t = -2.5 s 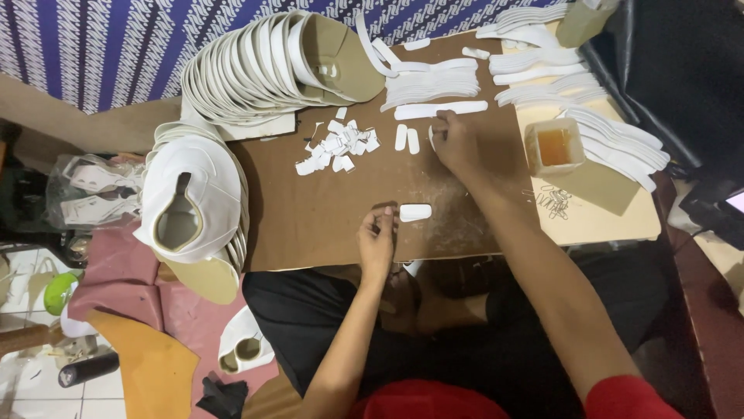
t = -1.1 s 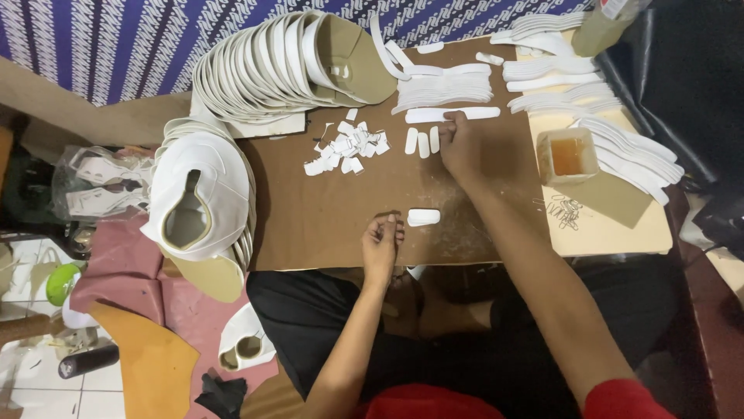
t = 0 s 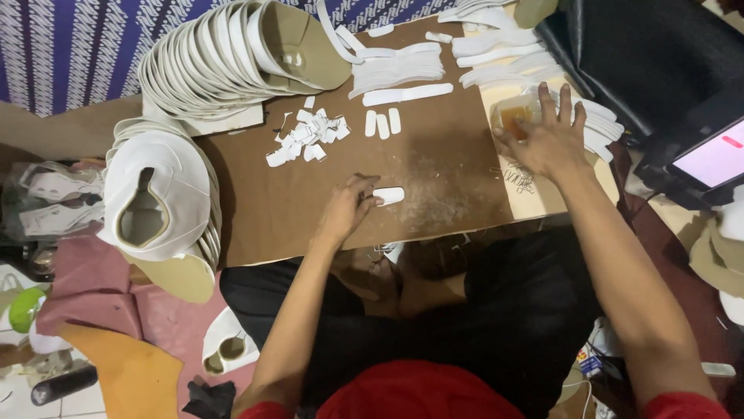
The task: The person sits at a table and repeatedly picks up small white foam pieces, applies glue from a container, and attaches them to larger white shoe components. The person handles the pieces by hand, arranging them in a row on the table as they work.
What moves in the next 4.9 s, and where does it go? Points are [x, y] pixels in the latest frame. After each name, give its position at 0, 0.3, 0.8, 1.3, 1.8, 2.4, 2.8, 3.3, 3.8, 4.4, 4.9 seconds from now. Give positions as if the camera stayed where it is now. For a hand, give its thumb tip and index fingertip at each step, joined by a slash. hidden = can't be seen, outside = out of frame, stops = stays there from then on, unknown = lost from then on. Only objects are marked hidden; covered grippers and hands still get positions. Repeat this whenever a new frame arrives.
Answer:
small white foam strip: [388, 193] [388, 192] [389, 182] [433, 209] [430, 209] [431, 209] [433, 209] [434, 207] [435, 209] [434, 207] [436, 199]
left hand: [380, 201]/[380, 180] [380, 203]/[378, 184] [387, 196]/[383, 184] [428, 224]/[426, 214] [428, 220]/[425, 211] [428, 221]/[423, 213] [429, 232]/[416, 211] [429, 231]/[412, 207] [426, 227]/[419, 213] [424, 218]/[421, 210] [432, 206]/[427, 205]
right hand: [501, 134]/[516, 126] [520, 126]/[530, 125] [525, 144]/[536, 143] [527, 156]/[539, 160] [445, 226]/[446, 214] [443, 230]/[449, 216] [438, 233]/[436, 207] [437, 239]/[436, 226] [439, 236]/[442, 227] [457, 232]/[465, 224] [455, 217]/[466, 212]

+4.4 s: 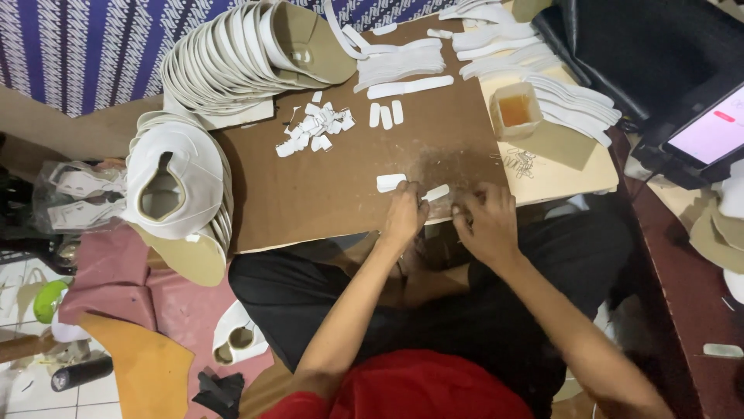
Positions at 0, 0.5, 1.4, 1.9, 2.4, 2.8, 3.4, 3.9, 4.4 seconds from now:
small white foam strip: [436, 193] [438, 188] [419, 130] [407, 111] stops
small white foam strip: [392, 182] [392, 182] [392, 182] [392, 182] [392, 182] [390, 183] [387, 173] [429, 192] [432, 191]
left hand: [426, 203]/[422, 196] [434, 195]/[429, 194] [392, 189]/[388, 186] [350, 197]/[352, 194] [371, 186]/[359, 175] [385, 192]/[385, 176] [382, 185]/[378, 169] [427, 202]/[422, 191] [430, 202]/[425, 195]
right hand: [455, 211]/[463, 204] [454, 199]/[465, 195] [425, 129]/[441, 113] [418, 108]/[422, 94] [423, 101]/[417, 80] [505, 111]/[516, 89] [514, 104]/[524, 102] [513, 121]/[526, 113] [447, 203]/[440, 191]

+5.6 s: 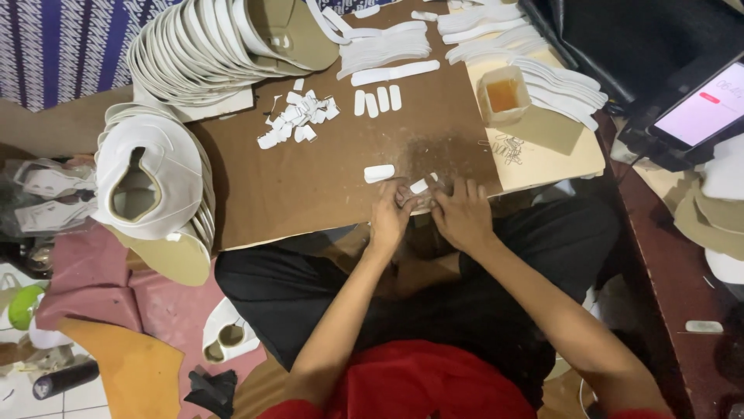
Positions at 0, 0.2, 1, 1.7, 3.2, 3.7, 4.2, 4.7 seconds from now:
small white foam strip: [423, 184] [425, 181] [428, 183] [426, 181] [414, 92] stops
left hand: [420, 201]/[408, 182] [424, 205]/[406, 182] [422, 203]/[411, 191] [417, 190]/[412, 186] [360, 170]/[367, 176] [354, 174]/[365, 181] [383, 175]/[378, 153] [381, 178]/[377, 165]
right hand: [431, 204]/[437, 197] [423, 209]/[425, 199] [428, 211]/[428, 201] [453, 191]/[458, 185] [426, 95]/[434, 74] [418, 92]/[429, 71] [436, 90]/[450, 82] [487, 104]/[509, 92]

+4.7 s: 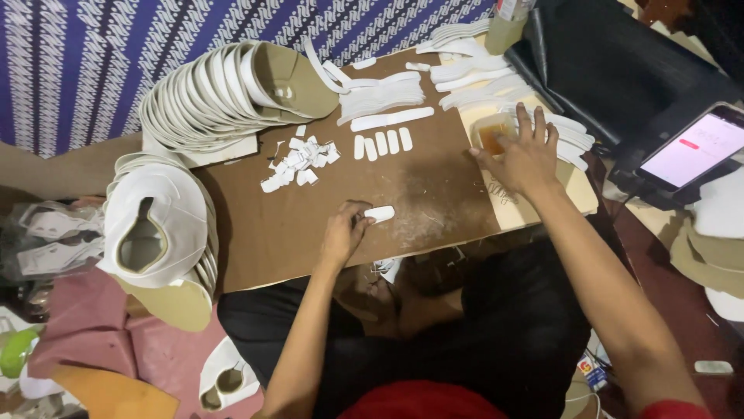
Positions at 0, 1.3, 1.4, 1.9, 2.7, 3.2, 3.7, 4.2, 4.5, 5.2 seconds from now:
small white foam strip: [379, 213] [418, 220] [420, 220] [419, 220] [421, 219] [420, 221] [421, 219] [421, 218] [417, 219] [428, 211]
left hand: [376, 222]/[373, 210] [419, 229]/[413, 229] [418, 230]/[412, 230] [416, 233]/[411, 225] [417, 238]/[405, 222] [417, 242]/[402, 223] [416, 241]/[401, 221] [415, 238]/[403, 222] [414, 233]/[409, 229] [420, 219]/[419, 220]
right hand: [475, 152]/[496, 140] [438, 236]/[438, 230] [436, 240]/[438, 233] [435, 238]/[441, 231] [428, 248]/[423, 234] [433, 243]/[434, 234] [426, 247]/[424, 239] [428, 247]/[427, 237] [435, 236]/[437, 226] [441, 225]/[456, 220]

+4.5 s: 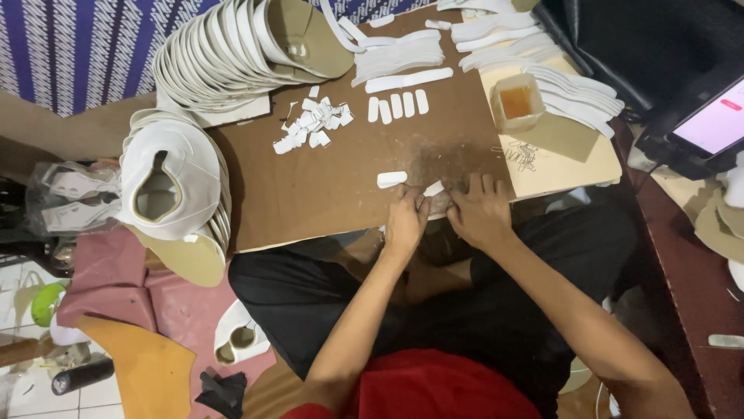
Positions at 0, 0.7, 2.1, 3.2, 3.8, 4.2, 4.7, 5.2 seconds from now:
small white foam strip: [434, 189] [445, 181] [434, 99] [438, 93] stops
small white foam strip: [392, 179] [392, 179] [392, 179] [397, 177] [439, 183] [437, 184] stops
left hand: [430, 202]/[425, 199] [436, 190]/[435, 190] [401, 183]/[389, 162] [397, 186]/[392, 173] [439, 194]/[434, 183] [437, 193]/[432, 186] stops
right hand: [452, 205]/[454, 196] [458, 194]/[474, 189] [445, 96]/[446, 80] [507, 108]/[519, 109] [515, 127]/[528, 117] [457, 195]/[459, 189] [452, 202]/[456, 192] [448, 203]/[452, 194]

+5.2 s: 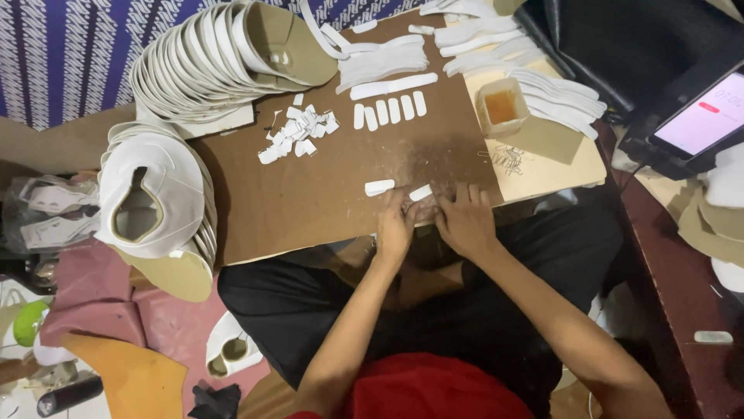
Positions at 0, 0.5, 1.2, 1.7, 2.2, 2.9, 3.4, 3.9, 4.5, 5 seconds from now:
small white foam strip: [421, 193] [427, 189] [427, 190] [426, 190] [426, 185] [435, 171] [427, 170] [432, 136] [433, 102] [434, 97]
left hand: [424, 206]/[415, 193] [421, 213]/[403, 202] [423, 215]/[409, 200] [420, 203]/[417, 195] [414, 193]/[410, 190] [426, 184]/[426, 180] [423, 185]/[422, 182] [422, 183]/[422, 181] [415, 212]/[415, 209] [394, 204]/[391, 198]
right hand: [435, 211]/[439, 201] [426, 223]/[426, 211] [429, 222]/[427, 210] [445, 212]/[453, 209] [462, 207]/[466, 185] [462, 173]/[469, 164] [437, 165]/[455, 149] [439, 133]/[464, 112] [446, 98]/[452, 79] [453, 91]/[452, 70]

